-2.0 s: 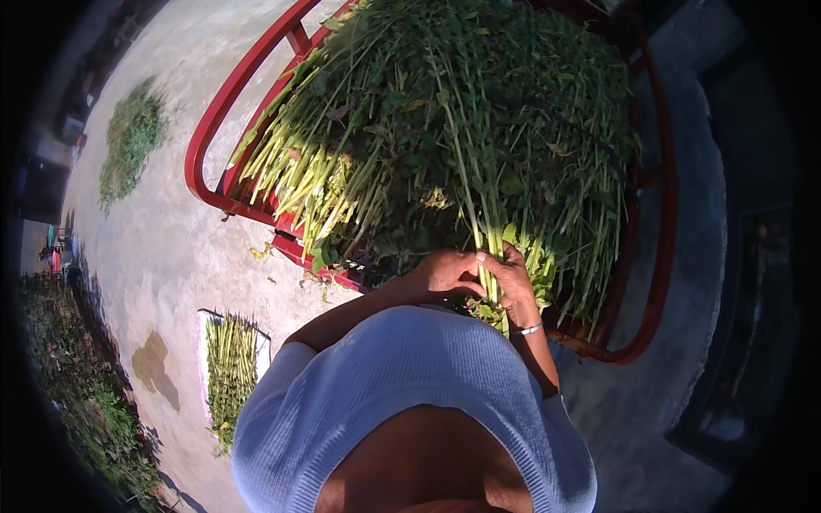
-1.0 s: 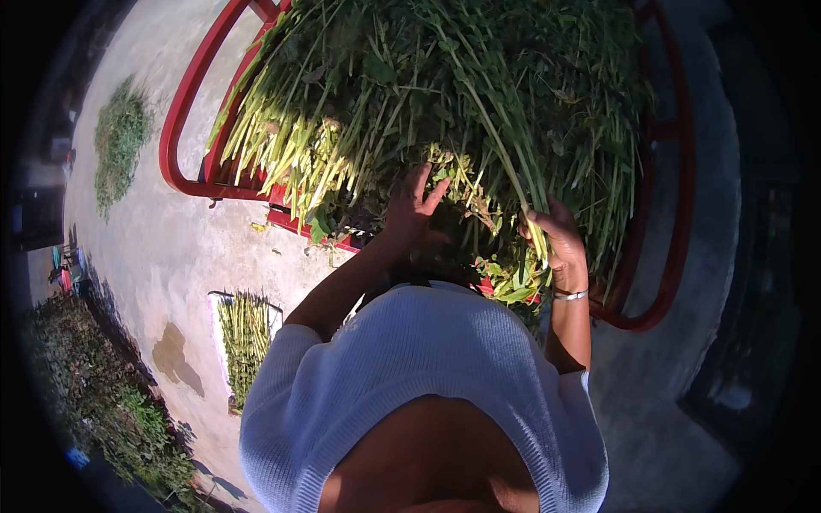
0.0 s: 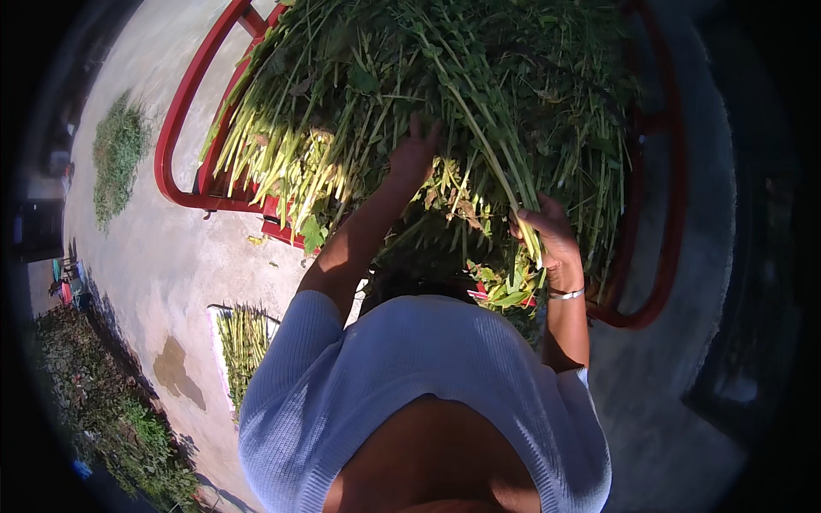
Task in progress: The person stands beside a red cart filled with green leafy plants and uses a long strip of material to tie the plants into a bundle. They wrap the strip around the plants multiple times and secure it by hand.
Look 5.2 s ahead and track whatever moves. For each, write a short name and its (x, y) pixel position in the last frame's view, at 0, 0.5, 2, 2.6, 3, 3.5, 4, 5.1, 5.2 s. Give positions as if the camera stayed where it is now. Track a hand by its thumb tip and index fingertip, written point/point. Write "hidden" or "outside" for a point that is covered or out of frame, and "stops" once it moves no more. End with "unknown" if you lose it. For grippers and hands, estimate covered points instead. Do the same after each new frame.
bunch of green leafy stalks: (481, 122) (468, 105) (524, 114) (549, 108) (543, 119) (532, 112) (532, 112) hidden hidden
left hand: (423, 158)/(430, 131) (365, 271)/(362, 267) (511, 58)/(525, 51) (517, 59)/(501, 58) (372, 148)/(375, 152) (339, 161)/(343, 166) (298, 129)/(283, 123) (272, 87)/(261, 89) (273, 84)/(260, 86)
right hand: (520, 212)/(516, 199) (505, 219)/(502, 201) (534, 345)/(552, 333) (495, 213)/(504, 215) (500, 212)/(502, 213) (514, 213)/(504, 212) (504, 249)/(519, 242) (406, 153)/(402, 159) (414, 153)/(409, 160)

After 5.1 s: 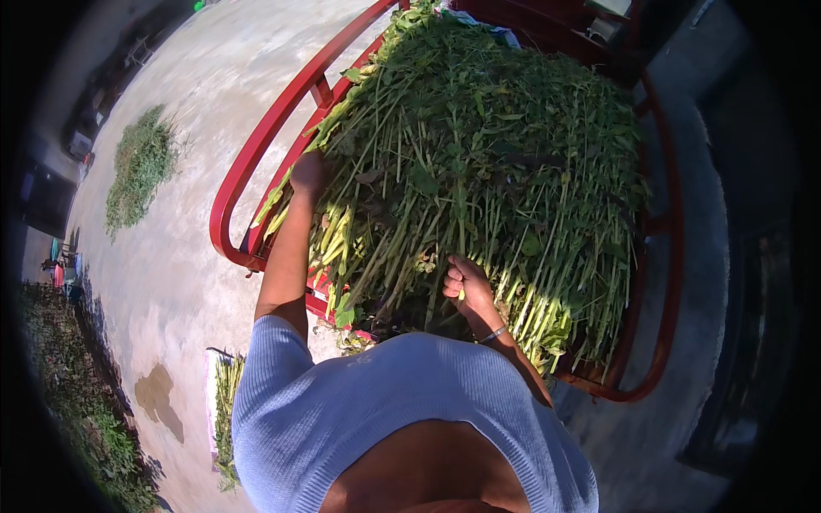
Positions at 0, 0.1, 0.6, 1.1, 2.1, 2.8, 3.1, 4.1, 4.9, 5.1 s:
bunch of green leafy stalks: (459, 180) (463, 184) (456, 186) (459, 186) (459, 188) (451, 170) (469, 171) (469, 188) (481, 190) (475, 186)
small clump of wilted leaves: hidden hidden hidden hidden hidden hidden hidden hidden (256, 158) (257, 257)
left hand: (332, 165)/(320, 163) (335, 163)/(321, 161) (331, 161)/(322, 157) (344, 163)/(340, 172) (340, 210)/(334, 206) (443, 247)/(437, 248) (400, 153)/(389, 149) (380, 213)/(373, 212) (264, 154)/(267, 152) (256, 257)/(253, 242)
right hand: (457, 256)/(452, 261) (463, 257)/(458, 262) (453, 258)/(453, 263) (456, 256)/(456, 262) (457, 256)/(455, 263) (450, 258)/(447, 263) (478, 258)/(469, 262) (469, 263)/(473, 278) (478, 265)/(475, 272) (475, 265)/(473, 271)

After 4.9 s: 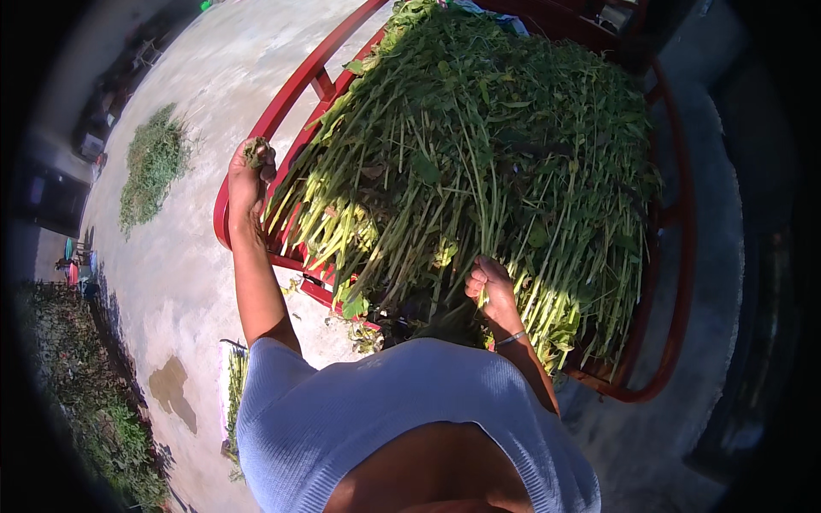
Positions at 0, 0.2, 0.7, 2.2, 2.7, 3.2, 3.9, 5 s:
bunch of green leafy stalks: (485, 180) (476, 176) (471, 179) (494, 205) (483, 204) (518, 223) (558, 229) (623, 211)
small clump of wilted leaves: (257, 153) (261, 250) hidden hidden hidden hidden hidden hidden
left hand: (264, 148)/(267, 147) (260, 249)/(257, 235) (315, 192)/(310, 186) (450, 301)/(449, 296) (467, 306)/(461, 315) (432, 212)/(453, 215) (470, 306)/(462, 262) (575, 161)/(558, 157)
right hand: (483, 257)/(480, 264) (480, 257)/(477, 263) (479, 255)/(477, 263) (455, 266)/(455, 269) (461, 259)/(462, 267) (501, 290)/(499, 301) (543, 323)/(549, 316) (576, 339)/(581, 340)

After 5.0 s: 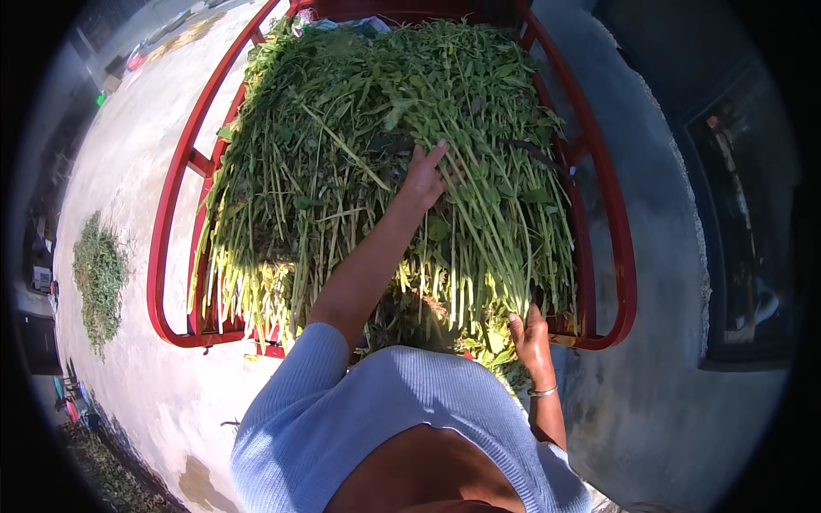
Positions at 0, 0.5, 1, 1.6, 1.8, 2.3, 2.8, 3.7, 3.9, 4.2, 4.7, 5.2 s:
bunch of green leafy stalks: (468, 186) (513, 156) (490, 186) (482, 226) (482, 226) (482, 226) (482, 226) hidden hidden hidden hidden hidden
single pale green stalk: (346, 150) (346, 150) (346, 150) (346, 150) (346, 150) (346, 150) (346, 150) (323, 144) (292, 148) (288, 156) (280, 142) (358, 155)
bunch of green leafy stalks: hidden hidden hidden hidden hidden hidden hidden hidden hidden hidden (225, 201) (282, 190)
left hand: (441, 142)/(430, 143) (542, 144)/(517, 115) (413, 242)/(416, 237) (353, 294)/(358, 293) (354, 301)/(358, 300) (359, 310)/(359, 309) (351, 311)/(352, 310) (219, 262)/(203, 251) (220, 265)/(199, 247) (228, 271)/(219, 260) (243, 270)/(221, 255) (271, 268)/(276, 271)
right hand: (511, 314)/(518, 312) (554, 340)/(558, 333) (487, 286)/(501, 284) (491, 285)/(509, 258) (501, 277)/(514, 253) (487, 281)/(501, 250) (495, 268)/(502, 249) (352, 181)/(358, 171) (303, 170)/(307, 176) (288, 198)/(303, 190) (286, 192)/(305, 173) (371, 192)/(384, 183)

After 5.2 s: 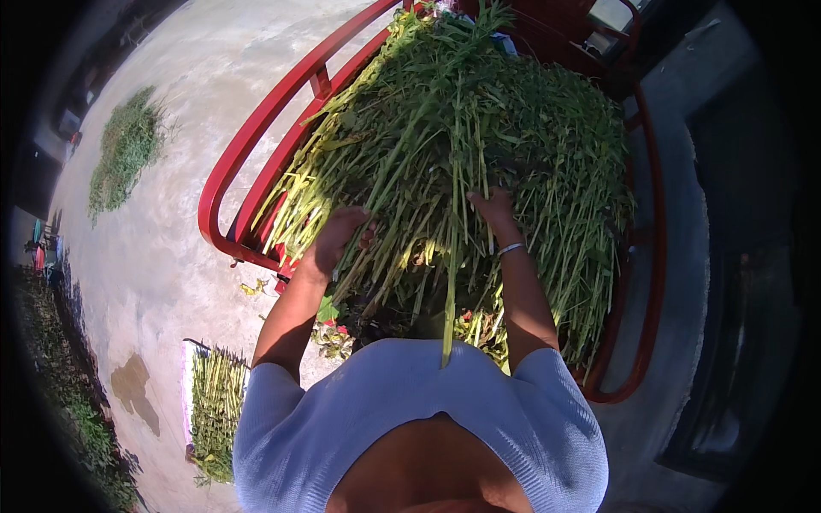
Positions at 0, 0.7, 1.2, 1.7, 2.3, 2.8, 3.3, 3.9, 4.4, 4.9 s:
single pale green stalk: (481, 154) (510, 224) (510, 224) hidden hidden hidden hidden hidden hidden hidden
bunch of green leafy stalks: (404, 147) (464, 171) (477, 197) (494, 201) (563, 240) (565, 225) (559, 229) (611, 240) (604, 235) (593, 225)
left hand: (367, 212)/(370, 217) (428, 215)/(429, 218) (454, 275)/(454, 284) (491, 277)/(488, 287) (493, 241)/(494, 235) (520, 148)/(507, 146) (543, 234)/(541, 256) (587, 276)/(590, 216) (562, 239)/(559, 227) (445, 252)/(444, 253)
right hand: (474, 191)/(486, 188) (493, 309)/(475, 301) (468, 282)/(462, 286) (491, 287)/(495, 275) (575, 356)/(571, 323) (593, 397)/(583, 362) (588, 385)/(576, 354) (610, 420)/(613, 370) (553, 332)/(579, 310) (539, 326)/(566, 309)

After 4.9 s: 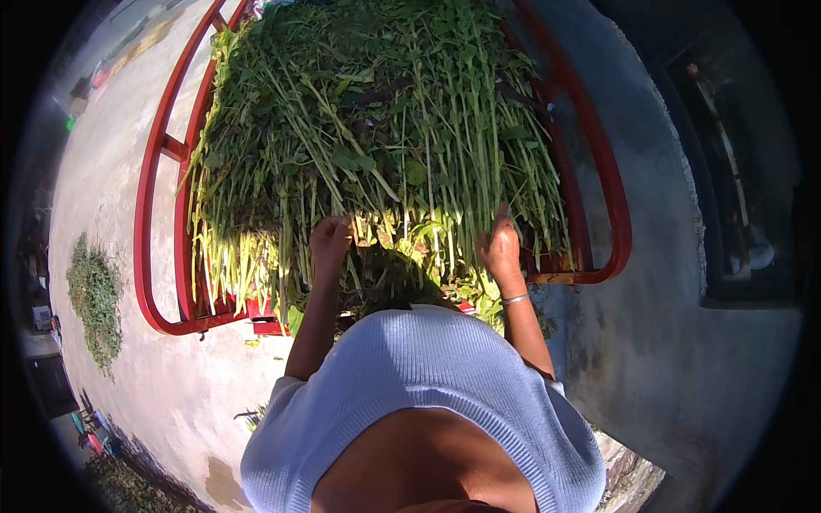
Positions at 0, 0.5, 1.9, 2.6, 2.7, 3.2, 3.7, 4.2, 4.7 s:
bunch of green leafy stalks: (308, 135) (308, 135) (304, 152) (308, 146) (309, 145) (284, 148) (292, 163) (300, 159) (306, 157)
left hand: (346, 220)/(347, 221) (316, 245)/(319, 246) (322, 188)/(335, 185) (304, 196)/(340, 182) (319, 199)/(347, 189) (306, 196)/(316, 187) (323, 218)/(319, 205) (334, 224)/(331, 216) (340, 223)/(339, 219)
right hand: (486, 235)/(505, 204) (419, 201)/(423, 171) (343, 214)/(340, 193) (332, 201)/(343, 195) (335, 196)/(347, 195) (366, 258)/(375, 255) (365, 209)/(374, 201) (334, 211)/(346, 200) (308, 140)/(312, 143)

